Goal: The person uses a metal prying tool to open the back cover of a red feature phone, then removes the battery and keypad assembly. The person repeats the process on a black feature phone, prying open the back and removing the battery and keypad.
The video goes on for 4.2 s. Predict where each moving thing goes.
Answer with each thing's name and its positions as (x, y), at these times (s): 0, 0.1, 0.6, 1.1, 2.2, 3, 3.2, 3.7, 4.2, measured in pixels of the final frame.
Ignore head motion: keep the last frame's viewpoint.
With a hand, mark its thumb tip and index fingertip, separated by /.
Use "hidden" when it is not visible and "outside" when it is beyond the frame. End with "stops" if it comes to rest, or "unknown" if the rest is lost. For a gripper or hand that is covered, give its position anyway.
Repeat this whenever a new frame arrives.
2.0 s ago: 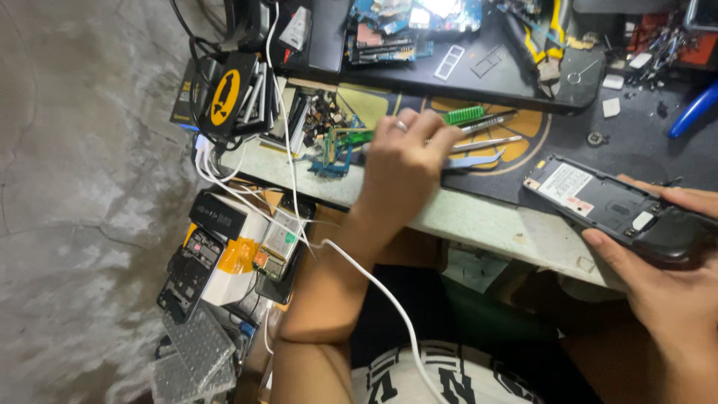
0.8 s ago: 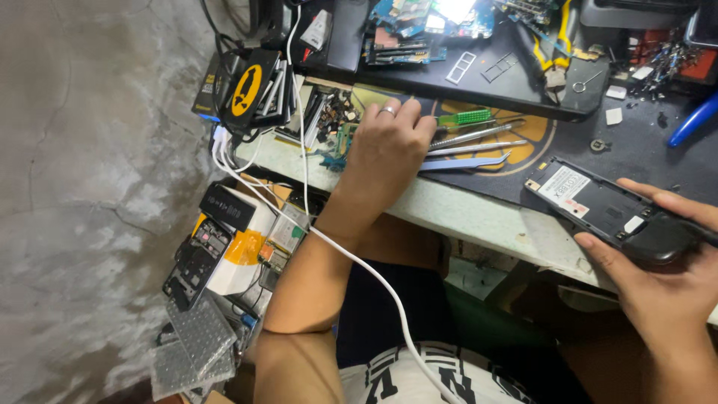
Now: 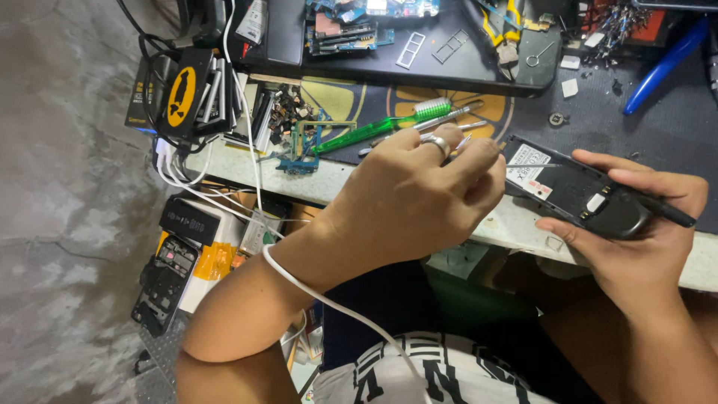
black feature phone body: (577, 189) (577, 191) (580, 192) (583, 197) (578, 198) (593, 202) (600, 201) (611, 201) (574, 192)
black-handled precision screwdriver: (510, 166) (515, 169) hidden hidden hidden hidden hidden hidden (394, 111)
left hand: (473, 183)/(474, 168) (475, 185)/(468, 173) (496, 192)/(477, 184) (496, 227)/(510, 179) (484, 199)/(477, 172) (531, 159)/(529, 150) (530, 179)/(516, 169) (551, 168)/(532, 158) (380, 118)/(379, 100)
right hand: (543, 224)/(625, 184) (544, 221)/(625, 183) (545, 221)/(626, 186) (548, 226)/(628, 191) (545, 226)/(620, 184) (551, 222)/(601, 177) (554, 218)/(595, 164) (557, 211)/(588, 161) (547, 211)/(581, 160)

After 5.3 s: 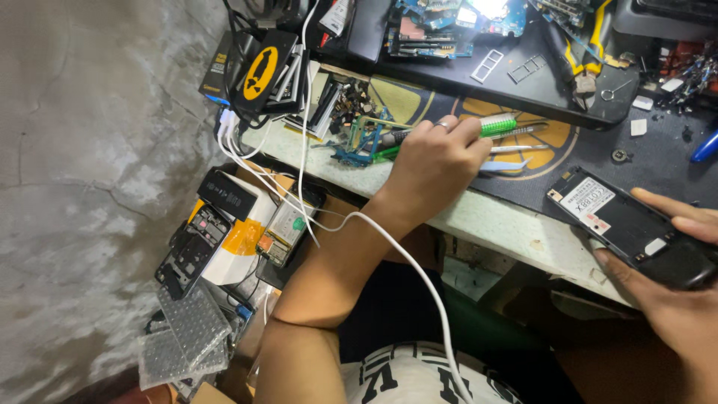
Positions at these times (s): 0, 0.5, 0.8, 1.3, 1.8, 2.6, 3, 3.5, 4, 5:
black feature phone body: (630, 230) (630, 226) (637, 213) (617, 197) (597, 204) (604, 207) (603, 208) (596, 205) (612, 211) (601, 211)
red phone faceplate: hidden hidden hidden (624, 172) (595, 187) (613, 190) (604, 191) (606, 191) (617, 193) (607, 194)
flat metal prying tool: (510, 149) (525, 128) (552, 169) (544, 130) (533, 152) (558, 195) (603, 283) (568, 140) (576, 192) (592, 296)
left hand: (475, 153)/(474, 153) (497, 126)/(493, 125) (516, 175)/(523, 160) (504, 142)/(504, 134) (545, 159)/(543, 152) (586, 209)/(589, 193) (602, 254)/(601, 248) (588, 167)/(576, 149) (594, 206)/(599, 182) (594, 259)/(583, 252)
right hand: (601, 247)/(634, 212) (619, 259)/(676, 226) (642, 252)/(705, 204) (633, 237)/(685, 191) (611, 223)/(638, 195) (609, 219)/(626, 201) (602, 220)/(624, 199) (604, 222)/(626, 201) (603, 225)/(624, 205) (597, 220)/(622, 209)

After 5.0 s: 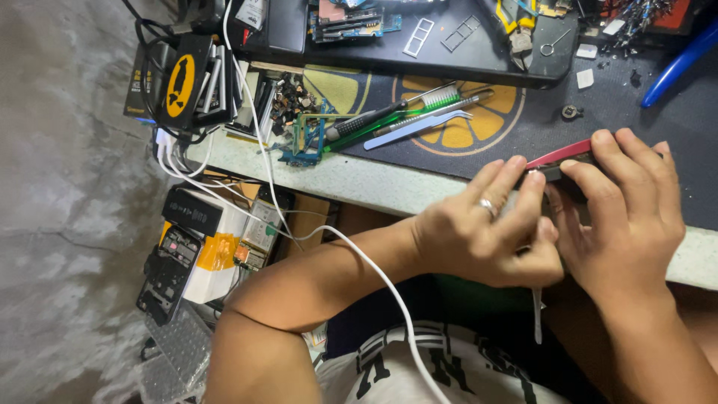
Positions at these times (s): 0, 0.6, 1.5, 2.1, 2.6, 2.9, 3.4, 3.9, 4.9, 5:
flat metal prying tool: (536, 275) (488, 239) (538, 168) (559, 243) (554, 98) (500, 234) (511, 238) (504, 148) (536, 294) (536, 286)
left hand: (545, 229)/(533, 225) (528, 215)/(523, 192) (563, 167)/(548, 168) (553, 204)/(554, 198) (566, 143)/(558, 98) (529, 207)/(531, 190) (525, 209)/(525, 197) (522, 177)/(519, 167) (536, 226)/(528, 230) (533, 222)/(527, 222)

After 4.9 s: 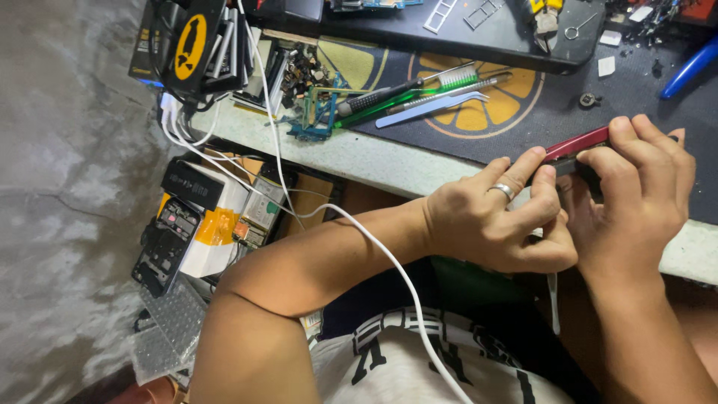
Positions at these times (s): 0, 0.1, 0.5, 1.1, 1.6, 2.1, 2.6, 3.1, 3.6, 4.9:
black feature phone body: (567, 166) (571, 160) (541, 168) (614, 132) (624, 113) (630, 152) (620, 172) (648, 135) (682, 120) (711, 124)
red phone faceplate: (574, 145) (579, 140) (586, 131) (599, 115) hidden hidden hidden hidden hidden (703, 97)
flat metal prying tool: (553, 281) (554, 272) (506, 78) (497, 132) hidden hidden hidden (668, 56) (703, 17) (584, 209)
left hand: (559, 212)/(550, 216) (556, 208)/(550, 208) (539, 106)/(529, 99) (574, 134)/(566, 122) (603, 160)/(607, 126) (623, 144)/(613, 114) (639, 152)/(620, 133) (673, 124)/(696, 94) (702, 96)/outside (650, 177)/(650, 154)
right hand: (580, 179)/(592, 170) (569, 176)/(593, 162) (524, 182)/(554, 128) (546, 155)/(630, 115) (574, 142)/(626, 136) (580, 132)/(638, 134) (579, 162)/(649, 109) (590, 163)/(691, 104) (619, 140)/(705, 89) outside

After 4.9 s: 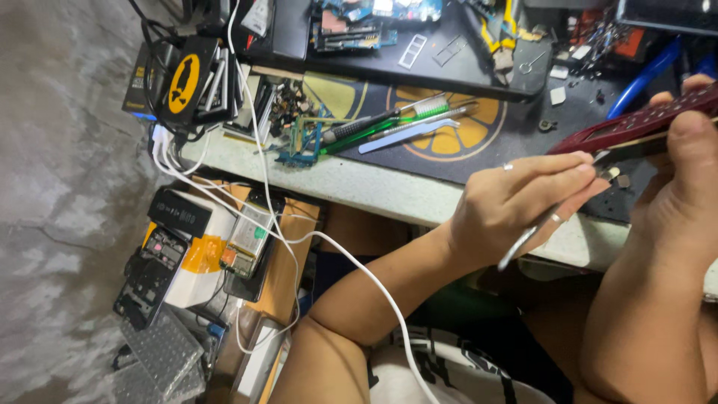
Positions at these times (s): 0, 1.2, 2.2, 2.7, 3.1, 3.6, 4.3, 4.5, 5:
black feature phone body: (639, 147) (655, 145) (657, 138) (659, 136) (661, 137) (652, 145) (647, 141) (645, 163) (656, 143)
red phone faceplate: (630, 126) (616, 137) (640, 126) (635, 124) (635, 126) (631, 127) (647, 104) (594, 99) (511, 145)
white keypad membrane: hidden hidden hidden hidden hidden hidden (655, 131) (669, 157) (695, 135)
flat metal prying tool: (544, 221) (543, 235) (516, 216) (556, 206) (556, 211) (543, 219) (525, 136) (503, 120) (458, 110)
left hand: (594, 191)/(589, 173) (620, 201)/(604, 177) (600, 178)/(585, 161) (617, 186)/(604, 166) (615, 189)/(604, 167) (595, 176)/(588, 165) (581, 140)/(567, 134) (567, 118)/(559, 113) (512, 131)/(499, 130)
right hand: (682, 130)/(704, 102) (615, 158)/(687, 133) (647, 153)/(709, 114) (637, 156)/(701, 118) (641, 158)/(702, 118) (625, 159)/(696, 117) (638, 157)/(694, 120) (671, 164)/(691, 110) (701, 145)/(695, 103)

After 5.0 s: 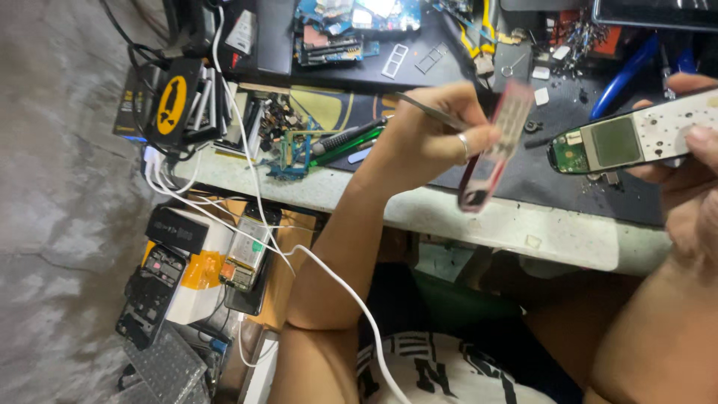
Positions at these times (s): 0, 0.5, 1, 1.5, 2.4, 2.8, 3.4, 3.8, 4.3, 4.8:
black feature phone body: (639, 137) (558, 172) (517, 176) (515, 178) (518, 180) (508, 186) (503, 186) (495, 169) (640, 155) (646, 154)
red phone faceplate: (496, 146) (470, 140) (462, 140) (462, 140) (462, 140) (462, 140) (462, 140) (462, 140) (471, 146) (479, 154)
white keypad membrane: (676, 127) (584, 180) (531, 196) (529, 196) (537, 188) (534, 194) (545, 186) (556, 184) (570, 181) (570, 181)
flat metal prying tool: (438, 114) (428, 212) (445, 191) (451, 196) (467, 202) (468, 201) (429, 210) (368, 186) (474, 175) (482, 190)
left hand: (492, 133)/(479, 132) (476, 185)/(474, 167) (472, 194)/(467, 176) (457, 187)/(472, 167) (480, 205)/(486, 186) (482, 201)/(489, 185) (456, 190)/(460, 176) (399, 169)/(399, 164) (449, 181)/(450, 167) (444, 179)/(467, 167)
right hand: (682, 137)/(675, 95) (552, 198)/(589, 142) (503, 218)/(539, 168) (520, 217)/(541, 163) (553, 190)/(546, 164) (559, 188)/(534, 166) (517, 190)/(537, 151) (484, 190)/(514, 141) (705, 129)/(636, 103) (711, 132)/(630, 102)

